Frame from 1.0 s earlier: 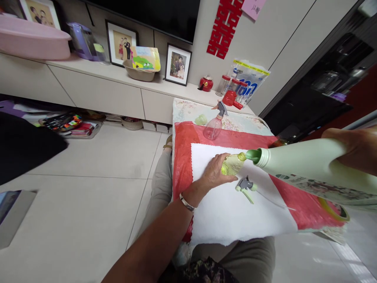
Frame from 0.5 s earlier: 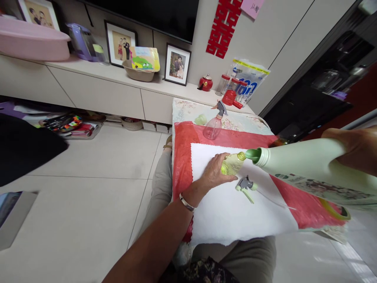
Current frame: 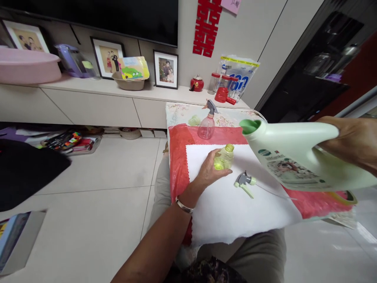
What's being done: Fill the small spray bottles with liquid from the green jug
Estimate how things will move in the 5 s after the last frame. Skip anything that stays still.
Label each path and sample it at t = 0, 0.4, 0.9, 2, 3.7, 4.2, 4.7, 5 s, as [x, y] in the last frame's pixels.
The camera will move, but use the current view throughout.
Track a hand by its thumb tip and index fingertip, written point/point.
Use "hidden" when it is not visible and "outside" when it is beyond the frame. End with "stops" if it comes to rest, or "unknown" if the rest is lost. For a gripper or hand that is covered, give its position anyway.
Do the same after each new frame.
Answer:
large pale green jug: [297, 156] [280, 137] [262, 142] [273, 139] stops
grey and green trigger spray head: [244, 181] [244, 181] [244, 181] [299, 165] [240, 149] [240, 148] [237, 147] [239, 143]
left hand: [232, 173]/[221, 150] [228, 171]/[218, 151] [231, 174]/[220, 151] [234, 178]/[223, 154] [235, 180]/[227, 155] [236, 179]/[229, 155] unknown
right hand: [320, 145]/[310, 135] [300, 136]/[301, 136] [273, 143]/[275, 144] [289, 169]/[294, 156] [233, 156]/[235, 146] [238, 154]/[236, 148] [240, 154]/[235, 149] [234, 155]/[233, 147]

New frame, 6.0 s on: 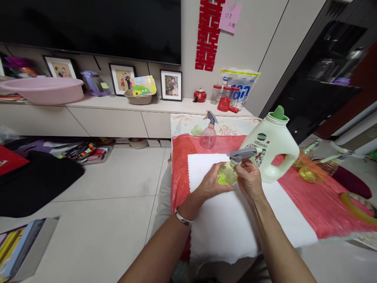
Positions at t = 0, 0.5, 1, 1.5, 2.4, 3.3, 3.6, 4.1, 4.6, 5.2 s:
small yellow spray bottle: [227, 175] [228, 175] [228, 174] [227, 174] [227, 174] [225, 171] [227, 173] [229, 175] [229, 178] [236, 209]
grey and green trigger spray head: [242, 154] [245, 158] [239, 159] [235, 155] [237, 151] [230, 149] [232, 149] [229, 151] [227, 152] [241, 179]
right hand: [235, 165]/[234, 158] [238, 165]/[234, 159] [237, 166]/[234, 157] [238, 163]/[233, 150] [234, 166]/[233, 150] [223, 176]/[225, 159] [225, 178]/[227, 160] [227, 178]/[226, 159] [220, 185]/[226, 159] [232, 220]/[235, 186]

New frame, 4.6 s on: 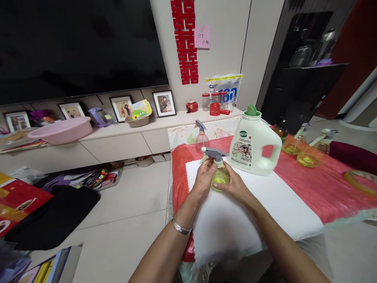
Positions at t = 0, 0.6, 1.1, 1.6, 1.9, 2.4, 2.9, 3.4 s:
small yellow spray bottle: [220, 177] [230, 205] stops
grey and green trigger spray head: [214, 154] [231, 176] [234, 181] [234, 185] [234, 185] [233, 186] [229, 185] [230, 185]
left hand: [221, 163]/[221, 158] [243, 234]/[223, 184] [243, 223]/[226, 190] [242, 224]/[226, 190] [242, 224]/[226, 190] [242, 224]/[226, 193] [235, 218]/[224, 192] [234, 216]/[225, 192]
right hand: [214, 185]/[219, 160] [226, 215]/[229, 184] [235, 209]/[236, 188] [233, 196]/[231, 186] [234, 196]/[230, 186] [233, 198]/[230, 187] [223, 208]/[227, 194] [221, 217]/[231, 189]

